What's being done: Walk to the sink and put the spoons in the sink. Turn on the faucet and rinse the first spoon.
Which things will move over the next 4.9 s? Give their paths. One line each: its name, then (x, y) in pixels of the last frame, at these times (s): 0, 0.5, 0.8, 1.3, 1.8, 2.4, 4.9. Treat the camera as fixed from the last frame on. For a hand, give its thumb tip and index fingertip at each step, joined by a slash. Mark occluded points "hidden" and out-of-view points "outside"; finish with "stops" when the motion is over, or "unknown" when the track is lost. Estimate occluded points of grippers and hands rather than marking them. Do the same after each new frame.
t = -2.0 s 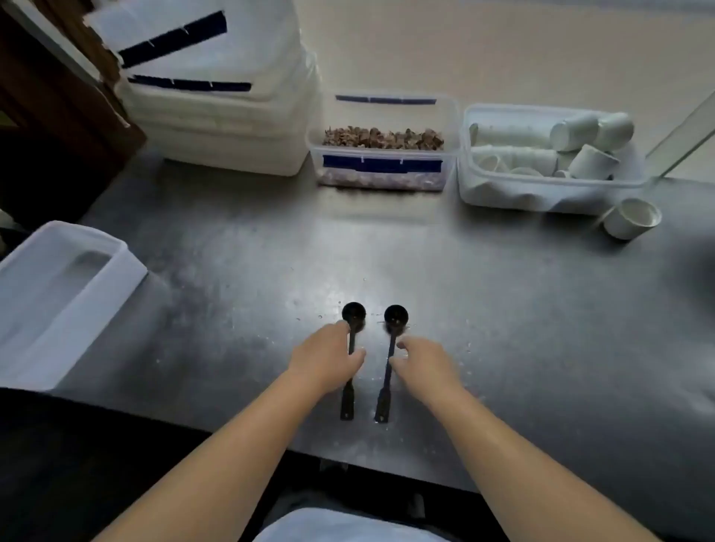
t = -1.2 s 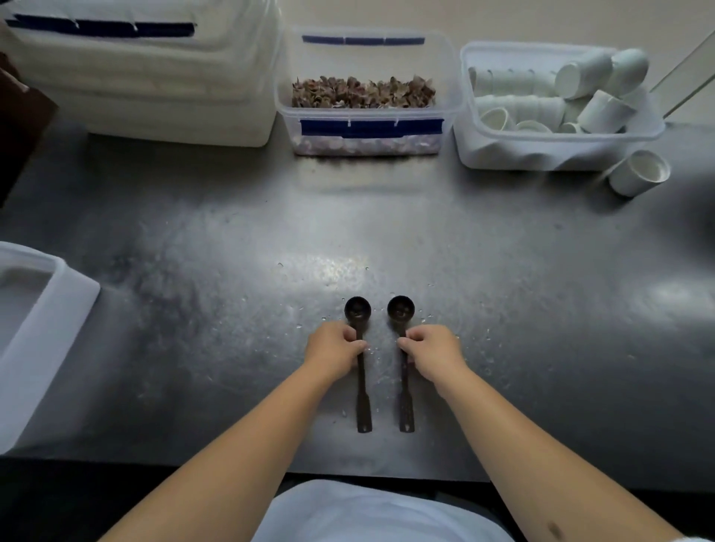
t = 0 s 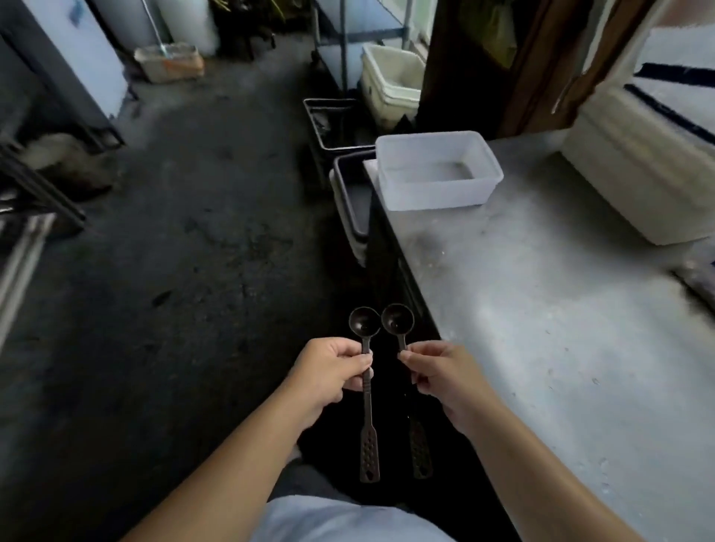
dark long-handled measuring spoon: (368, 393) (129, 345) (32, 338) outside outside outside outside
dark long-handled measuring spoon: (409, 391) (163, 321) (66, 308) outside outside outside outside
left hand: (371, 358)/(376, 360) (107, 314)/(111, 313) outside outside outside outside outside
right hand: (397, 356)/(397, 364) (143, 301)/(132, 309) (37, 294)/(30, 302) outside outside outside outside

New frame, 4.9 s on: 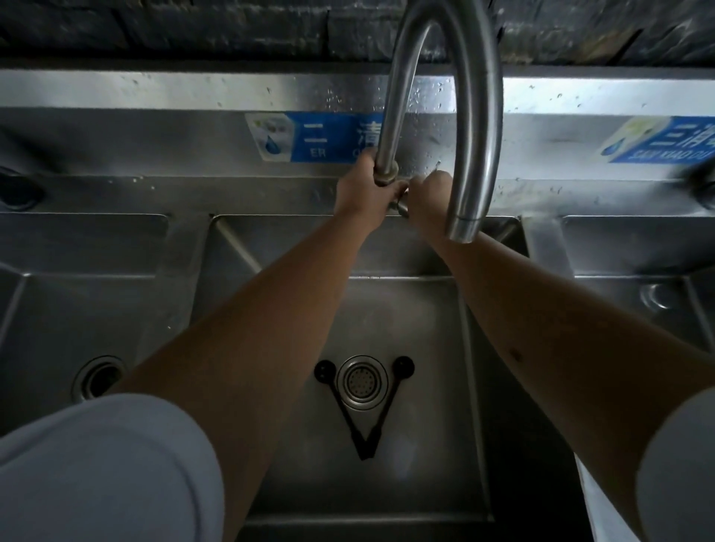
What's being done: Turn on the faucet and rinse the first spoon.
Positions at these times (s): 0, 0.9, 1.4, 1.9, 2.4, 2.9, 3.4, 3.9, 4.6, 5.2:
dark long-handled measuring spoon: (387, 407) (387, 407) (387, 407) (384, 424) (423, 491) (442, 500) (430, 427) (431, 319) (448, 506) (434, 399)
left hand: (404, 182)/(390, 163) (390, 222)/(364, 201) (377, 399)/(377, 397) (384, 417)/(391, 416) (412, 400)/(419, 391) (410, 400)/(422, 395) (414, 356)/(434, 365) (417, 259)/(428, 242) (393, 369)/(401, 373) (413, 355)/(427, 363)
right hand: (422, 180)/(419, 187) (409, 204)/(412, 221) (388, 395)/(393, 398) (382, 413)/(388, 421) (409, 456)/(403, 463) (408, 450)/(397, 445) (408, 376)/(389, 374) (414, 311)/(399, 305) (423, 466)/(408, 470) (416, 370)/(397, 375)

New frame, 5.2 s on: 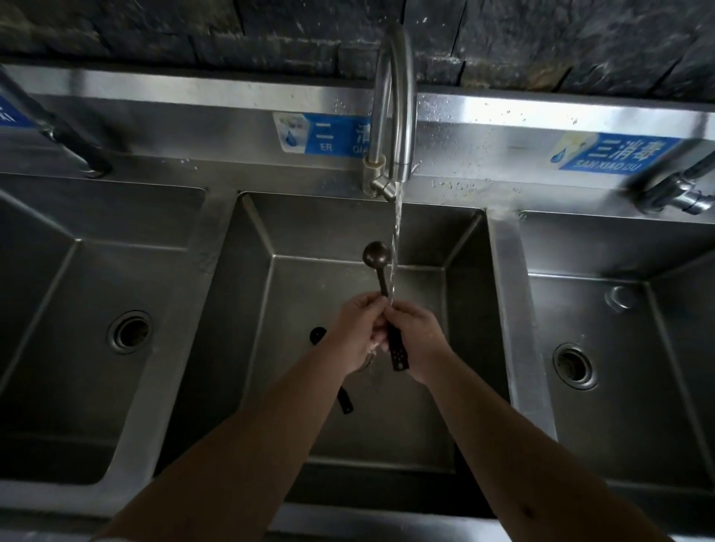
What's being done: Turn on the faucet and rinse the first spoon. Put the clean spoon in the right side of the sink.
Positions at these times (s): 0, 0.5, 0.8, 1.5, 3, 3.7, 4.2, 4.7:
dark long-handled measuring spoon: (389, 306) (384, 254) (387, 343) (400, 391) (396, 423) (517, 395) (625, 427) (555, 433)
left hand: (386, 300)/(396, 306) (381, 248)/(394, 240) (390, 311)/(396, 311) (386, 333)/(390, 334) (400, 414)/(408, 417) (515, 377)/(521, 377) (622, 422)/(624, 419) (577, 435)/(570, 429)
right hand: (386, 310)/(372, 312) (384, 260)/(368, 255) (379, 355)/(376, 349) (398, 398)/(392, 392) (392, 432)/(388, 420) (514, 412)/(505, 402) (638, 415)/(641, 423) (566, 426)/(564, 429)

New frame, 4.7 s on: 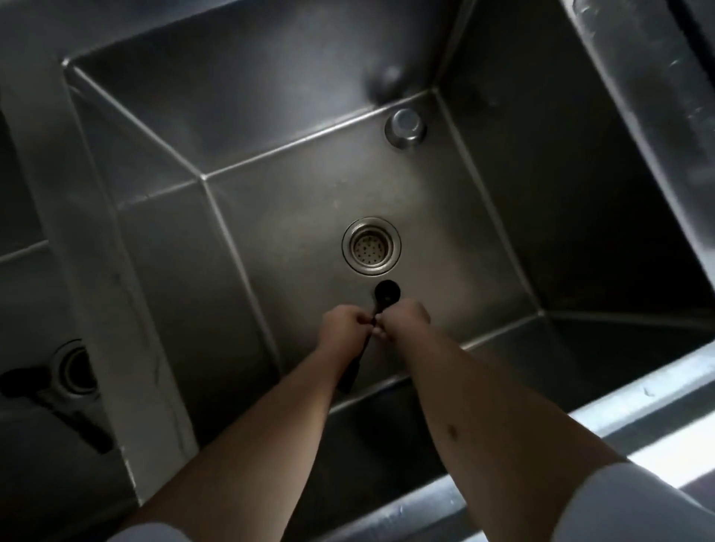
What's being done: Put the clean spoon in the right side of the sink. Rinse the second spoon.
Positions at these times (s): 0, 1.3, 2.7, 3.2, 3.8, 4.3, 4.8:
dark long-handled measuring spoon: (61, 413) (61, 413) (39, 450) (49, 483) outside outside outside
left hand: (378, 334)/(375, 328) outside (23, 396)/(30, 371) (46, 402)/(27, 417) outside outside outside
right hand: (376, 322)/(381, 323) outside outside (7, 458)/outside outside outside outside

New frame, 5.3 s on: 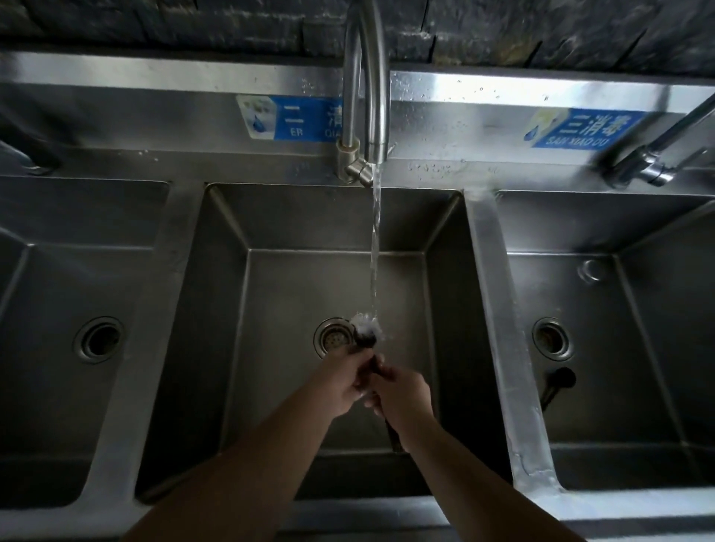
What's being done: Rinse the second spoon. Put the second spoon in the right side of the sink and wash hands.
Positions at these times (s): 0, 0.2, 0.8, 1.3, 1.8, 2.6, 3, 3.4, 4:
dark long-handled measuring spoon: (380, 388) (379, 388) (370, 282) (365, 285) (385, 399) (542, 367) (590, 364) (533, 386) (532, 379)
left hand: (370, 356)/(378, 354) (367, 357)/(376, 359) (372, 265)/(383, 269) (366, 264)/(375, 261) (381, 367)/(386, 371) (540, 340)/(541, 337) (585, 350)/(588, 348) (533, 376)/(529, 371) (563, 352)/(548, 338)
right hand: (368, 373)/(364, 382) (374, 376)/(362, 384) (371, 275)/(356, 274) (368, 273)/(347, 278) (373, 391)/(367, 388) (530, 367)/(525, 357) (579, 367)/(581, 363) (532, 384)/(528, 392) (562, 366)/(557, 377)

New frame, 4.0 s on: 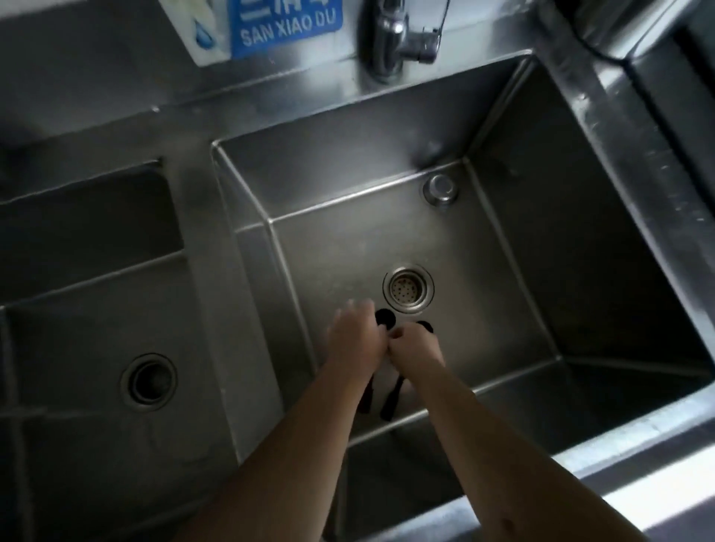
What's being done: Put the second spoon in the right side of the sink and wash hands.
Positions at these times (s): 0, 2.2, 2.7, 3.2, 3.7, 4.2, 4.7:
steel faucet lever handle: hidden (20, 158) outside outside stops
left hand: (382, 326)/(369, 310) outside unknown
right hand: (388, 341)/(386, 354) outside unknown

